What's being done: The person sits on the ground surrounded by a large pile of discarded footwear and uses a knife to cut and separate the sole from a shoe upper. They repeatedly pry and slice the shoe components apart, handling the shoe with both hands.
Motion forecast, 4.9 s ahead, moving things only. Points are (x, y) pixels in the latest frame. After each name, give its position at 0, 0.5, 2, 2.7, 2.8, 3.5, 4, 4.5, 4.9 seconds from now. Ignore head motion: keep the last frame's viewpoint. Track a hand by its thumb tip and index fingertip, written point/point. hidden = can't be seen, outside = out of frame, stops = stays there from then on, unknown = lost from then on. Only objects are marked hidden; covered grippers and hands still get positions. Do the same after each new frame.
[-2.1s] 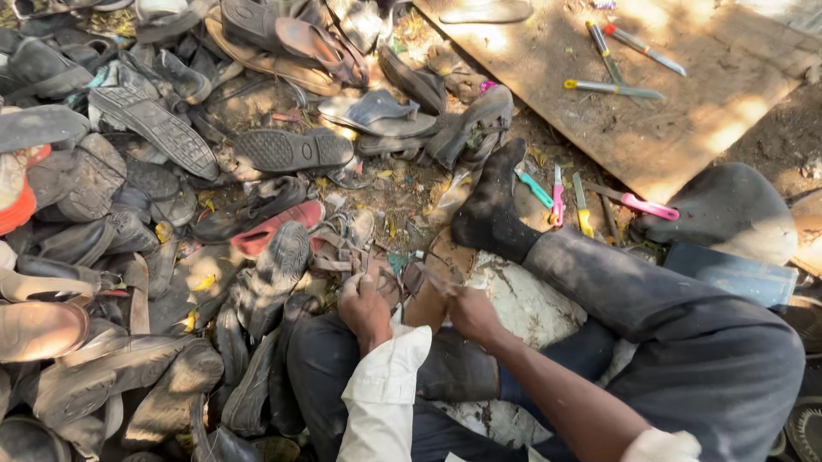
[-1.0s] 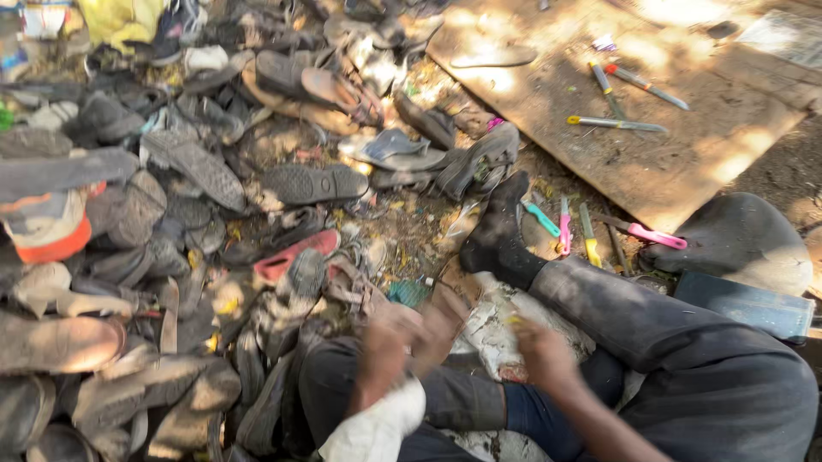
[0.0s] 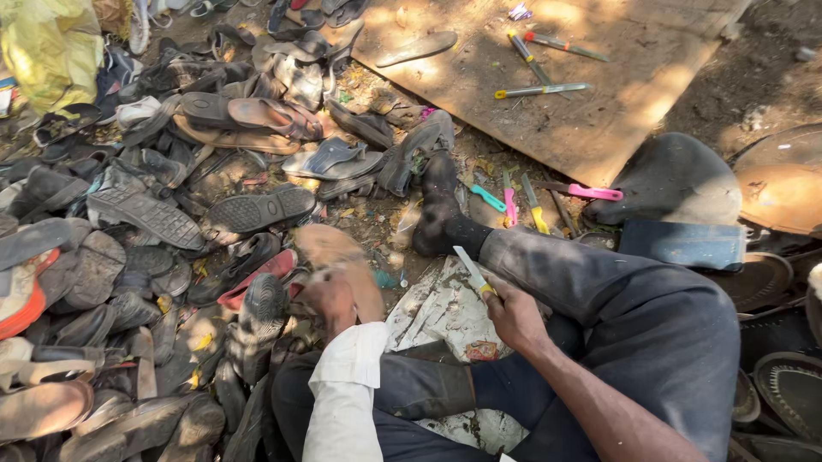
yellow-handled knife: (474, 273) (480, 282) (462, 281) (441, 290) (427, 293) (433, 317) (416, 329) (417, 351) (443, 339)
dusty grey strap shoe: (261, 314) (261, 314) (412, 293) (412, 288) (411, 286) (419, 277) (426, 278) (423, 284) (440, 274)
left hand: (336, 269)/(342, 268) (506, 234)/(491, 217) (405, 324)/(390, 310) (418, 295)/(416, 299) (418, 294)/(415, 299) (418, 286)/(409, 292) (413, 282)/(405, 293) (412, 313)/(403, 312) (451, 296)/(442, 304)
right hand: (483, 294)/(485, 276) (491, 304)/(490, 287) (474, 303)/(477, 282) (441, 299)/(449, 303) (434, 294)/(442, 298) (442, 330)/(445, 339) (414, 331)/(420, 334) (421, 363)/(424, 371) (450, 321)/(452, 321)

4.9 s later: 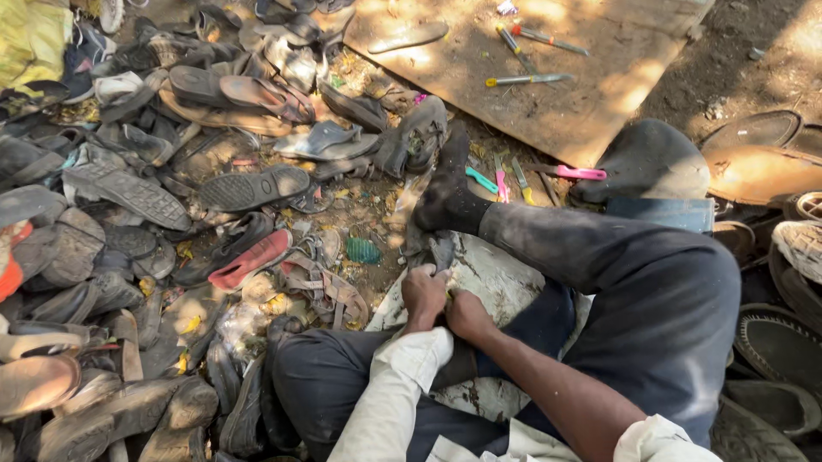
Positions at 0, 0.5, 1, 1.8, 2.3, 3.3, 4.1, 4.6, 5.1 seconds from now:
yellow-handled knife: (441, 316) (466, 303) (462, 307) (451, 302) (478, 314) (435, 297) (437, 303) (445, 281) (439, 320)
dusty grey strap shoe: (433, 257) (460, 261) (470, 256) (469, 248) (430, 267) (398, 262) (405, 260) (414, 254) (418, 248)
left hand: (449, 273)/(440, 282) (461, 260)/(467, 269) (482, 262)/(478, 257) (461, 252)/(459, 254) (450, 295)/(446, 296) (407, 242)/(405, 245) (416, 292)/(395, 290) (435, 275)/(427, 277) (420, 258)/(425, 263)
right hand: (446, 300)/(448, 300) (462, 320)/(468, 319) (456, 309)/(449, 313) (444, 314)/(444, 320) (473, 319)/(473, 319) (442, 310)/(448, 307) (443, 313)/(447, 316) (443, 285)/(448, 292) (433, 324)/(436, 329)

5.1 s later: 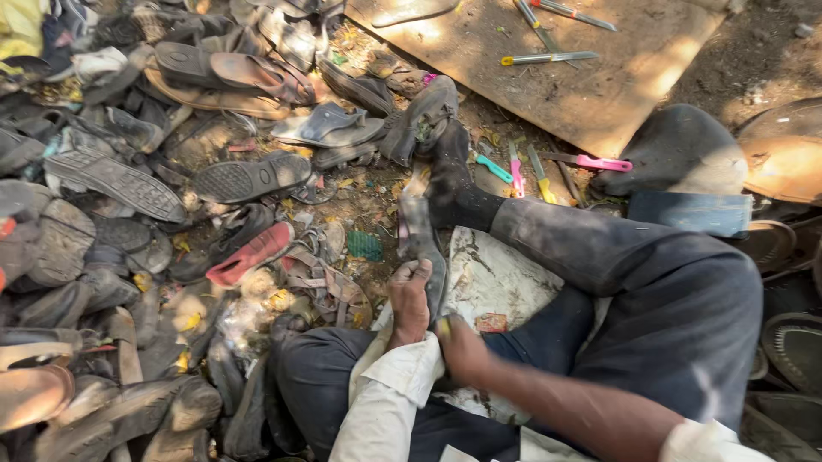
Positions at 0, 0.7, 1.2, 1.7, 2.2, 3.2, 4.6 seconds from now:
yellow-handled knife: (443, 323) (434, 295) (398, 293) (402, 332) (419, 364) (423, 303) (517, 208)
dusty grey strap shoe: (421, 250) (402, 268) (405, 259) (397, 272) (409, 285) (406, 270) (409, 235)
cut grey shoe upper: hidden (354, 257) (353, 259) (328, 266) (226, 325) hidden hidden
left hand: (423, 261)/(428, 265) (382, 287)/(358, 281) (376, 280)/(345, 283) (361, 287)/(338, 291) (274, 310)/(261, 330) (383, 279)/(368, 282) (455, 278)/(446, 282)
right hand: (437, 328)/(439, 333) (446, 311)/(441, 300) (412, 307)/(404, 292) (416, 338)/(403, 326) (430, 371)/(417, 353) (441, 316)/(433, 303) (503, 231)/(506, 234)

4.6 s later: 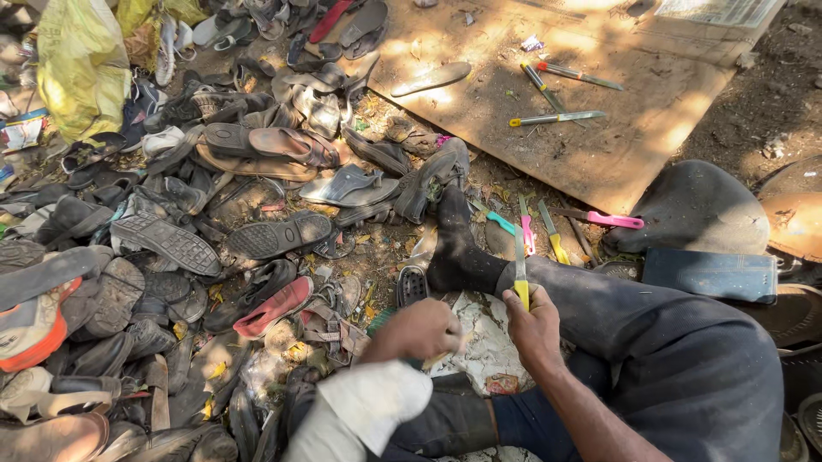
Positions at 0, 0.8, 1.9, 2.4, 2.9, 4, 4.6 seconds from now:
yellow-handled knife: (520, 267) (448, 328) (488, 363) (485, 373) (472, 349) (462, 390) (466, 356)
dusty grey strap shoe: (412, 293) (424, 331) hidden hidden hidden hidden hidden
black strap shoe with treaded sole: (279, 236) (279, 236) (279, 236) (291, 230) (388, 311) (398, 300) (415, 310)
left hand: (456, 338)/(448, 341) (411, 342)/(408, 345) (293, 269)/(284, 265) (315, 236)/(294, 203) (379, 353)/(344, 333) (415, 332)/(414, 333) (421, 341)/(417, 336)
right hand: (506, 290)/(510, 293) (439, 361)/(451, 363) (475, 371)/(479, 384) (485, 396)/(492, 398) (470, 374)/(484, 391) (474, 408)/(485, 421) (480, 373)/(489, 379)

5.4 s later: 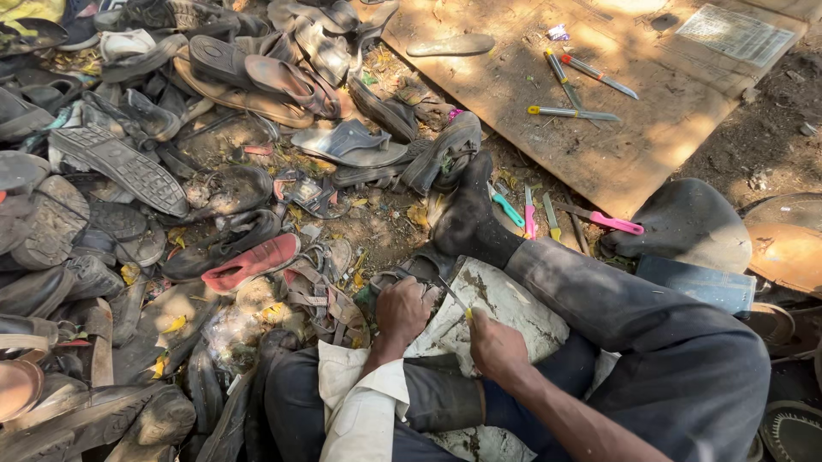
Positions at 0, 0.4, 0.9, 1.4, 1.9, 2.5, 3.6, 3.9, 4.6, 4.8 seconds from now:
yellow-handled knife: (459, 303) (448, 305) (429, 315) (432, 342) (486, 351) (517, 341) (542, 346) (489, 310) (479, 303) (479, 302)
black strap shoe with treaded sole: (411, 276) (419, 275) (423, 273) (428, 281) (469, 289) (499, 295) (490, 299) (467, 309) (464, 316) (463, 316)
left hand: (436, 289)/(421, 299) (430, 280)/(414, 296) (427, 277)/(416, 288) (432, 317)/(418, 302) (487, 310)/(480, 311) (514, 287)/(513, 296) (466, 323)/(468, 315) (465, 351)/(469, 348) (472, 360)/(470, 351) (472, 361)/(470, 349)
right hand: (468, 316)/(474, 316) (455, 309)/(457, 321) (430, 321)/(433, 333) (436, 355)/(438, 367) (488, 371)/(493, 373) (515, 357)/(526, 354) (535, 367)/(540, 357) (489, 322)/(501, 312) (478, 317)/(495, 307) (484, 313)/(489, 297)

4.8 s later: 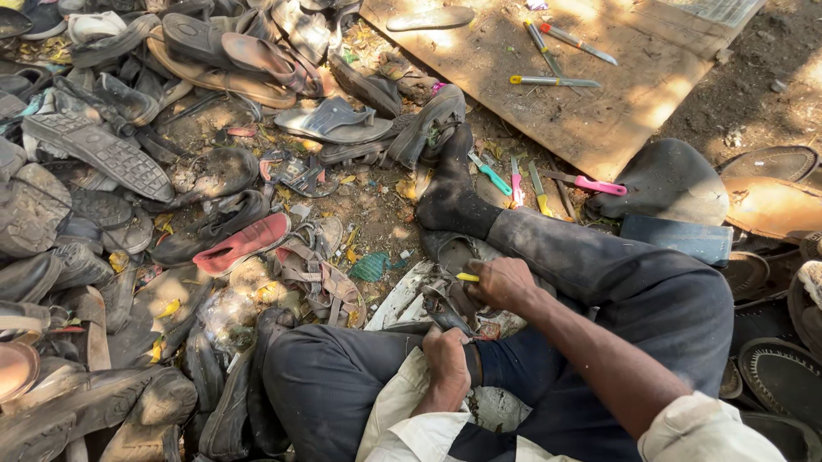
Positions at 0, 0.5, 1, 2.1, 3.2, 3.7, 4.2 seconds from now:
yellow-handled knife: (465, 276) (461, 230) (541, 250) (468, 259) (441, 296) (445, 274) (435, 266)
black strap shoe with treaded sole: (450, 289) (460, 289) (454, 267) (405, 264) (396, 267) (403, 269) (406, 265)
thin grey-brown insole: hidden (429, 238) (278, 194) stops
left hand: (460, 333)/(458, 322) (464, 328)/(461, 311) (479, 294)/(474, 302) (448, 248)/(439, 257) (425, 238)/(419, 250) (437, 226)/(425, 234) (418, 259)/(409, 258)
right hand: (471, 286)/(475, 270) (469, 248)/(472, 252) (549, 255)/(536, 262) (477, 271)/(482, 276) (451, 313)/(449, 302) (447, 279)/(443, 272) (444, 275)/(441, 270)

